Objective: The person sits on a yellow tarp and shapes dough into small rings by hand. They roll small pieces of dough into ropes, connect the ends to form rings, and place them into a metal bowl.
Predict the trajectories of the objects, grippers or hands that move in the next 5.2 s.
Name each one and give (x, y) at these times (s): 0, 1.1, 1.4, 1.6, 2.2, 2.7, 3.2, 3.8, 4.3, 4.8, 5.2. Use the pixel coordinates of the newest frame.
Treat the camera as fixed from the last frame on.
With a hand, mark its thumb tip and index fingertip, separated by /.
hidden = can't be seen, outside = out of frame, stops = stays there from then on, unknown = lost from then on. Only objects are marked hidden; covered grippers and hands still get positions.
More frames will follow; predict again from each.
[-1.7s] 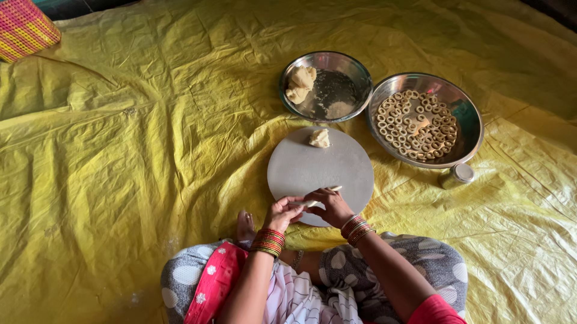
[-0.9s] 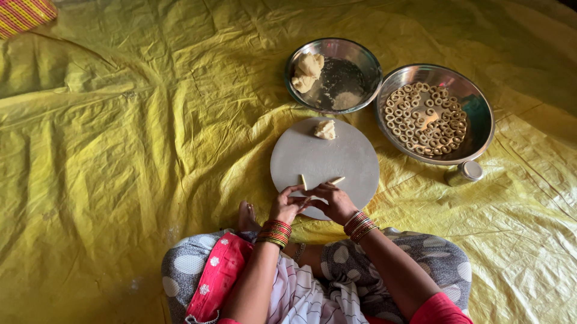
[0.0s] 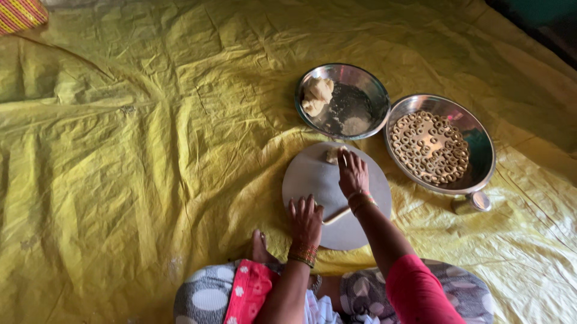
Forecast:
thin dough rope: (335, 216) (374, 239) (384, 235) (385, 231) (388, 230) (396, 228) (408, 230) (412, 229) (406, 213) stops
left hand: (318, 212)/(317, 209) (324, 219)/(324, 213) (326, 216)/(324, 208) (325, 216)/(323, 207) (329, 218)/(326, 211) (332, 221)/(331, 206) (339, 221)/(336, 204) (335, 221)/(328, 206) (335, 219)/(330, 206) (334, 218)/(329, 208) (329, 215)/(331, 208)
right hand: (347, 169)/(340, 149) (342, 232)/(341, 220) (340, 230)/(337, 220) (341, 228)/(337, 217) (343, 227)/(339, 221) (344, 221)/(340, 219) (344, 221)/(342, 218) (350, 214)/(349, 211) (352, 210)/(346, 202) (343, 225)/(334, 216) (344, 224)/(335, 214)

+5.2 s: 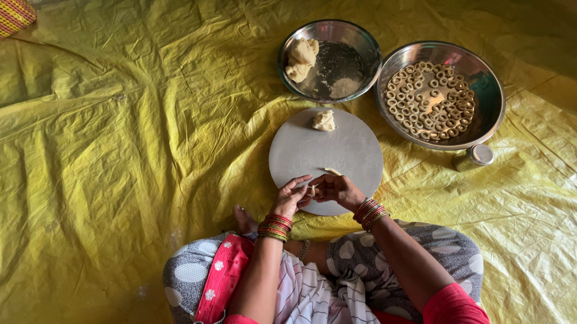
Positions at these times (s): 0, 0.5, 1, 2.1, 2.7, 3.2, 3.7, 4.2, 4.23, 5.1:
thin dough rope: (334, 172) (334, 172) (334, 172) (334, 172) (334, 172) (318, 182) (320, 182) (317, 185) (317, 185) (308, 186)
small dough ring: (312, 191) (312, 190) (313, 190) (403, 130) hidden hidden hidden hidden hidden hidden
left hand: (306, 185)/(310, 178) (306, 187)/(309, 179) (310, 190)/(308, 182) (305, 187)/(304, 183) (304, 187)/(304, 183) (301, 183)/(303, 178) (315, 195)/(316, 186) (313, 195)/(316, 190) (312, 195)/(315, 189) (307, 181)/(303, 168)
right hand: (319, 193)/(312, 184) (323, 192)/(315, 188) (318, 191)/(315, 188) (405, 134)/(417, 122) (335, 179)/(344, 175) (328, 186)/(328, 183) (330, 176)/(328, 175) (330, 181)/(327, 174) (329, 181)/(327, 174) (317, 190)/(315, 188)

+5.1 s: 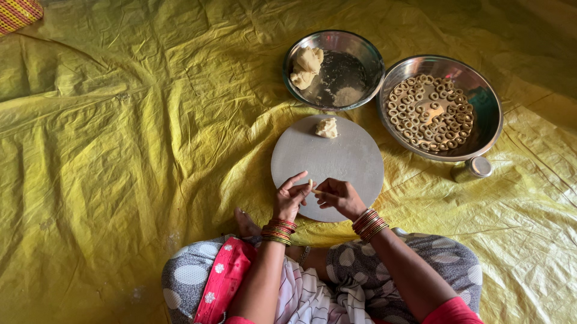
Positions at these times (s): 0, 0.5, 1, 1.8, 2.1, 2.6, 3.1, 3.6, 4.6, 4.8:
thin dough rope: (316, 190) (322, 187) (322, 188) (337, 184) (337, 177) (337, 177) (337, 177) (337, 177) (326, 122) hidden
small dough ring: hidden hidden hidden (311, 189) (314, 191) (316, 189) (388, 120) hidden hidden hidden
left hand: (310, 185)/(306, 172) (313, 192)/(321, 178) (311, 193)/(316, 181) (309, 188)/(309, 181) stops
right hand: (319, 195)/(318, 193) (324, 191)/(320, 192) (324, 190)/(322, 193) (328, 184)/(323, 172) (320, 194)/(312, 182) (325, 186)/(316, 181) (398, 149)/(400, 135) (345, 175)/(346, 167) (334, 134)/(332, 129) (331, 121)/(329, 117)

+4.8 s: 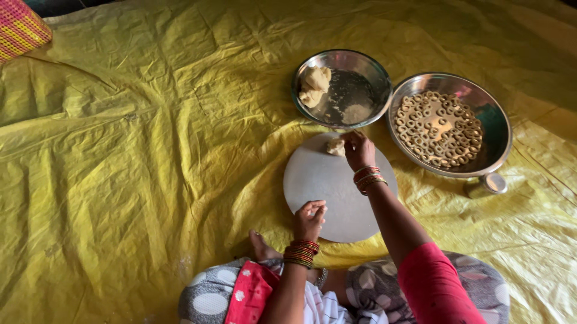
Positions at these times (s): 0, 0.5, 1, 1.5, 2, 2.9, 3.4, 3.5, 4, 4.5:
small dough lump: (336, 147) (335, 147) (333, 188) (332, 221) (312, 195) (338, 149) stops
thick dough piece: hidden hidden hidden (364, 199) (362, 227) hidden hidden hidden hidden hidden
left hand: (325, 207)/(324, 203) (326, 203)/(325, 201) (330, 204)/(314, 188) (329, 226)/(327, 205) (320, 189)/(292, 182) (335, 147)/(331, 130) (311, 221)/(306, 204) (310, 221)/(305, 213) (297, 179)/(293, 167) (290, 169)/(284, 160)
right hand: (345, 140)/(342, 136) (335, 144)/(333, 134) (345, 185)/(336, 179) (380, 192)/(365, 189) (365, 218)/(358, 217) (340, 225)/(341, 219) (323, 212)/(341, 190) (325, 195)/(347, 174) (308, 218)/(325, 193) (317, 186)/(349, 173)

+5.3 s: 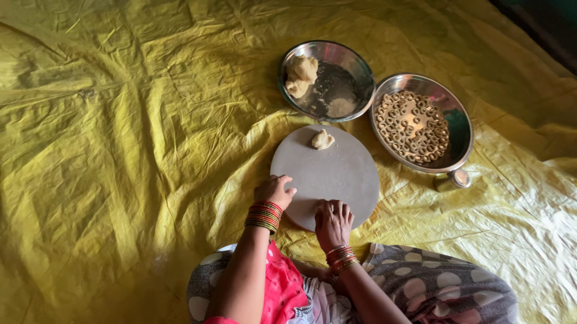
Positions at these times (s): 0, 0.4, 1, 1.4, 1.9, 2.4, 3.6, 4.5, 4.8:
thick dough piece: hidden hidden hidden hidden hidden hidden hidden (311, 207) (323, 171)
left hand: (294, 190)/(288, 180) (287, 197)/(278, 190) (275, 192)/(275, 184) (277, 193)/(272, 163) (278, 192)/(271, 163) (279, 191)/(275, 169) (279, 188)/(277, 177) (280, 192)/(274, 175) (281, 192)/(278, 179)
right hand: (319, 214)/(323, 202) (315, 169)/(336, 154) (285, 214)/(297, 184) (317, 151)/(348, 143) (323, 196)/(318, 181) (333, 139)/(359, 130) (322, 202)/(315, 189) (287, 212)/(311, 187) (315, 148)/(345, 135)

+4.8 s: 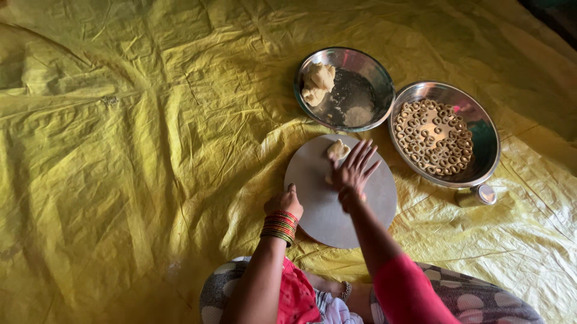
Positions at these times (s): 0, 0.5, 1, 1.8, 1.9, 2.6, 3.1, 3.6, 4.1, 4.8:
thick dough piece: (337, 181) (312, 220) (343, 215) (352, 217) (363, 206) (337, 212) (341, 201) (347, 198) (348, 199) (336, 225)
right hand: (330, 157)/(362, 144) (318, 228)/(314, 220) (325, 216)/(356, 192) (315, 202)/(344, 181) (333, 170)/(364, 154) (337, 199)/(360, 180) (330, 187)/(370, 165) (341, 178)/(381, 162) (351, 173)/(382, 159) (302, 200)/(328, 173)

